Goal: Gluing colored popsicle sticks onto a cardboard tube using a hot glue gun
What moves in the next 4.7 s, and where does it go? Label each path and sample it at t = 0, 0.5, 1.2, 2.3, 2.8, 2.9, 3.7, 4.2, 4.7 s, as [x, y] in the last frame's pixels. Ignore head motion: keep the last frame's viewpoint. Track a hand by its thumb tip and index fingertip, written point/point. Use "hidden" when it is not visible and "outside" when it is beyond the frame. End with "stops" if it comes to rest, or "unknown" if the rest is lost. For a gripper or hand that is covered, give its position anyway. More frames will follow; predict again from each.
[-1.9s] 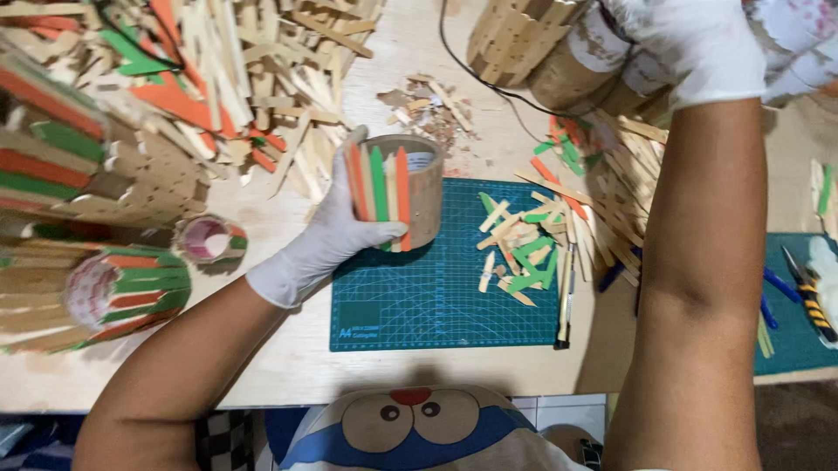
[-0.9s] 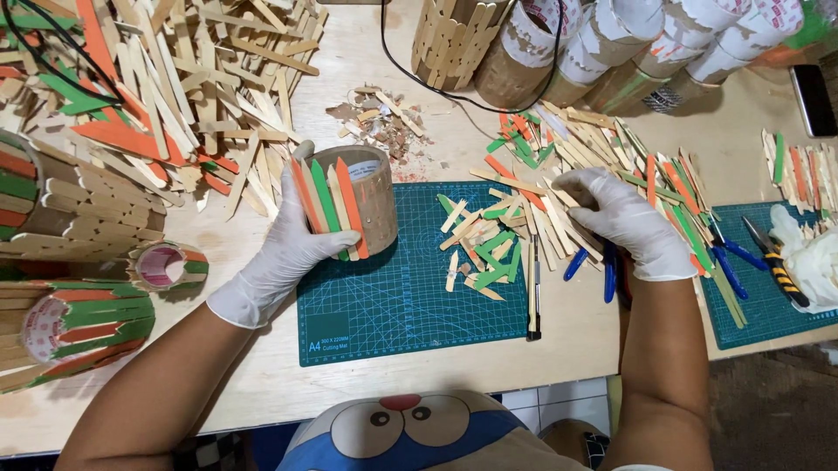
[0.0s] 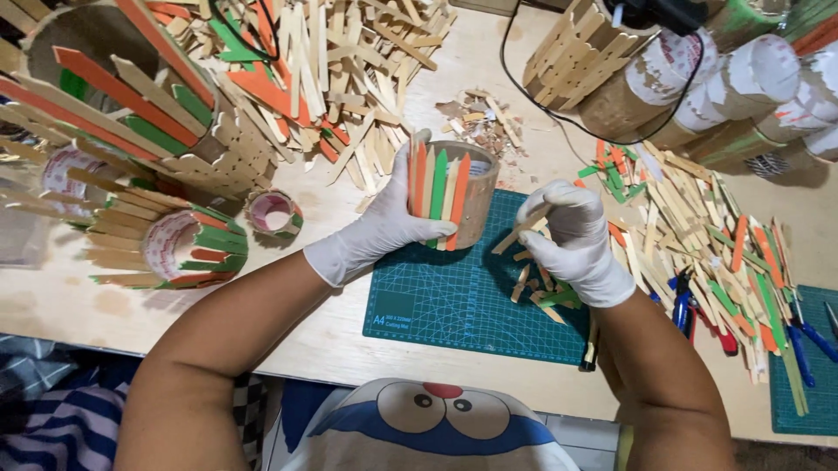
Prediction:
plain wooden popsicle stick: [521, 229] [480, 209] [475, 207] [463, 204] stops
left hand: [455, 230]/[423, 128] [451, 232]/[424, 131] [452, 234]/[425, 132] [448, 229]/[423, 131] [443, 225]/[421, 135] [444, 227]/[421, 133] [441, 216]/[405, 121] [445, 229]/[407, 120] [444, 229]/[405, 121]
right hand: [518, 240]/[543, 200] [486, 204]/[497, 153] [473, 202]/[482, 151] [458, 199]/[466, 143] [462, 200]/[468, 142] [462, 200]/[470, 142] [457, 215]/[471, 133] [458, 206]/[468, 135] [457, 205]/[471, 132]

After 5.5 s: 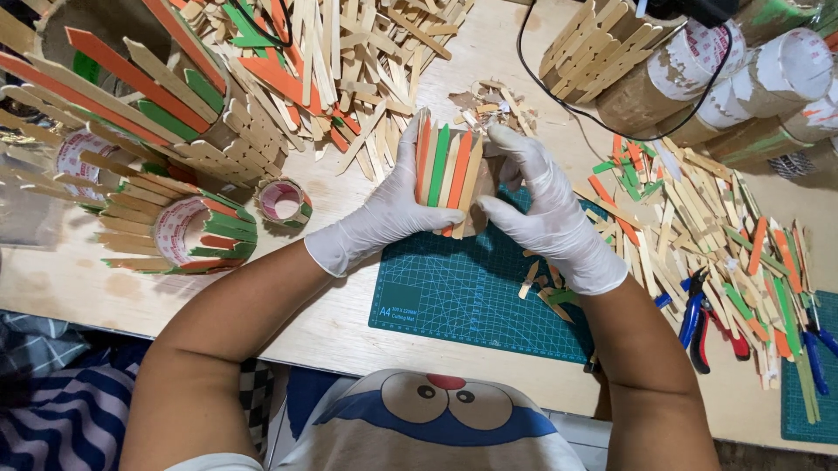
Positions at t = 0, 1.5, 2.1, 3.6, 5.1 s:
black hot glue gun: [693, 9] [693, 9] outside [563, 205] [538, 227]
right hand: [475, 198]/[493, 122] [522, 176]/[515, 171] [699, 34]/outside [547, 241]/[555, 234] [521, 246]/[527, 229]

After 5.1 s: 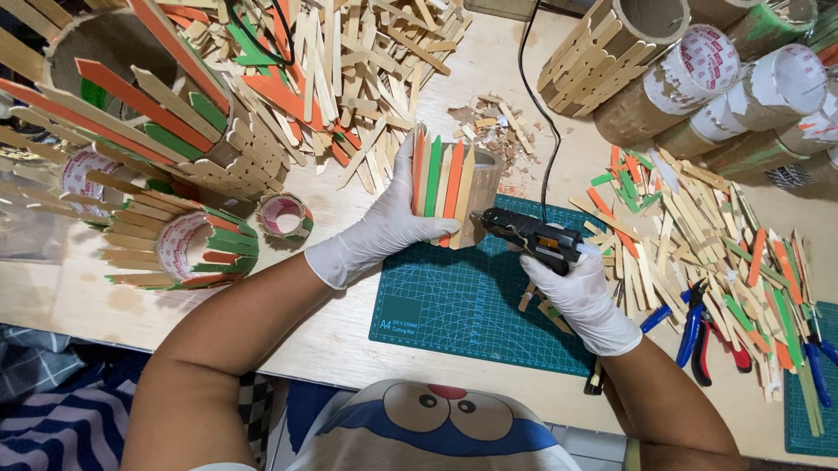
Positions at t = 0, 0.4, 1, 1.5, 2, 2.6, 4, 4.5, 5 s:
black hot glue gun: [534, 237] [532, 235] [530, 235] [530, 235] [529, 234] [528, 235] [505, 256] [618, 220] outside
right hand: [518, 255]/[524, 238] [522, 255]/[527, 236] [518, 254]/[525, 236] [512, 255]/[523, 240] [510, 250]/[521, 240] [502, 243]/[519, 233] [510, 270]/[519, 242] [623, 257]/[615, 232] [695, 38]/outside

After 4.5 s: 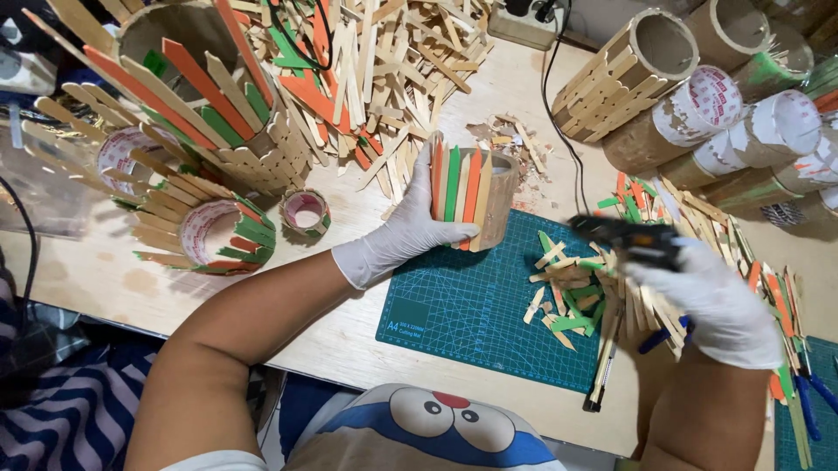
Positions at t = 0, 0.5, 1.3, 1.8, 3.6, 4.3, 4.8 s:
cardboard tube partly covered with colored sticks: [473, 198] [475, 200] [474, 202] [431, 205] hidden [465, 194] [471, 197]
black hot glue gun: [631, 239] [700, 27] [696, 45] stops
plain wooden popsicle stick: [482, 203] [481, 205] [479, 208] [419, 200] hidden [469, 196] [477, 202]
green popsicle stick: [783, 373] [783, 373] [783, 373] [783, 373] outside [596, 253] [519, 213]
left hand: [473, 233]/[436, 133] [472, 237]/[436, 134] [469, 237]/[433, 135] [421, 238]/[403, 166] unknown
right hand: [634, 276]/[627, 251] [711, 71]/[727, 0] [710, 122]/[704, 127] [775, 306]/[798, 285] [818, 358]/[817, 337] [556, 256]/[577, 234] [502, 200]/[518, 158]

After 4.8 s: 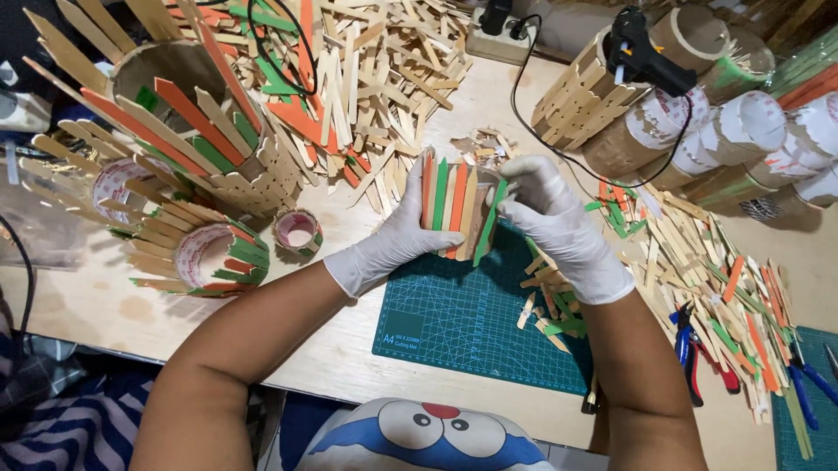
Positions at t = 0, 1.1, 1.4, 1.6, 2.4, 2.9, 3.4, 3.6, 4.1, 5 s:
left hand: [464, 241]/[426, 148] [469, 247]/[442, 148] [468, 241]/[439, 145] [467, 237]/[432, 139] [467, 240]/[432, 142] [467, 241]/[432, 142] [467, 239]/[432, 142] [467, 239]/[432, 142] [468, 236]/[428, 141] [481, 229]/[433, 127]
right hand: [489, 210]/[502, 169] [495, 201]/[507, 165] [488, 227]/[509, 163] [479, 252]/[508, 171] [467, 268]/[494, 191] [464, 267]/[491, 191] [464, 266]/[489, 193] [464, 268]/[489, 192] [466, 265]/[490, 192] [468, 276]/[491, 194]

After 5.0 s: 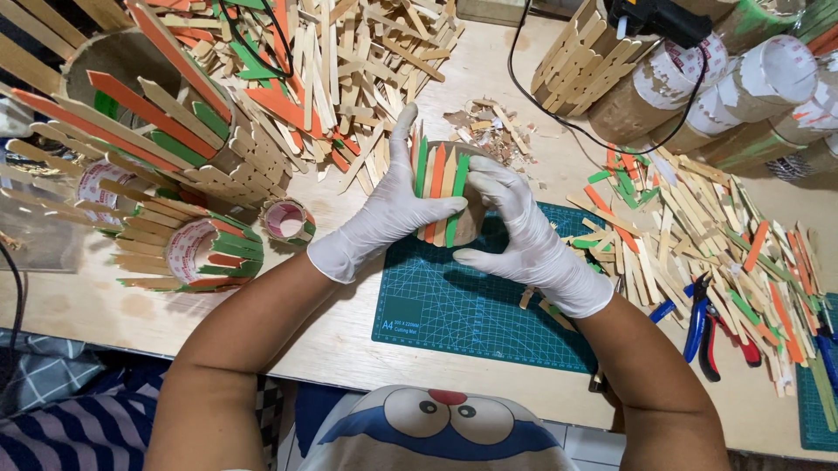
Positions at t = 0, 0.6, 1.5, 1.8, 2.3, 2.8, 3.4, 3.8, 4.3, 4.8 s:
black hot glue gun: [657, 17] outside [567, 218] [527, 226] [518, 231] stops
left hand: [460, 209]/[405, 104] [456, 208]/[405, 107] [451, 197]/[404, 107] [449, 193]/[402, 110] [451, 199]/[413, 123] [449, 200]/[417, 128] stops
right hand: [448, 259]/[466, 172] [668, 59]/outside [565, 252]/[562, 205] [525, 260]/[527, 233] [504, 260]/[514, 241] [507, 258]/[514, 240] [506, 262]/[512, 245] [512, 261]/[516, 238] stops

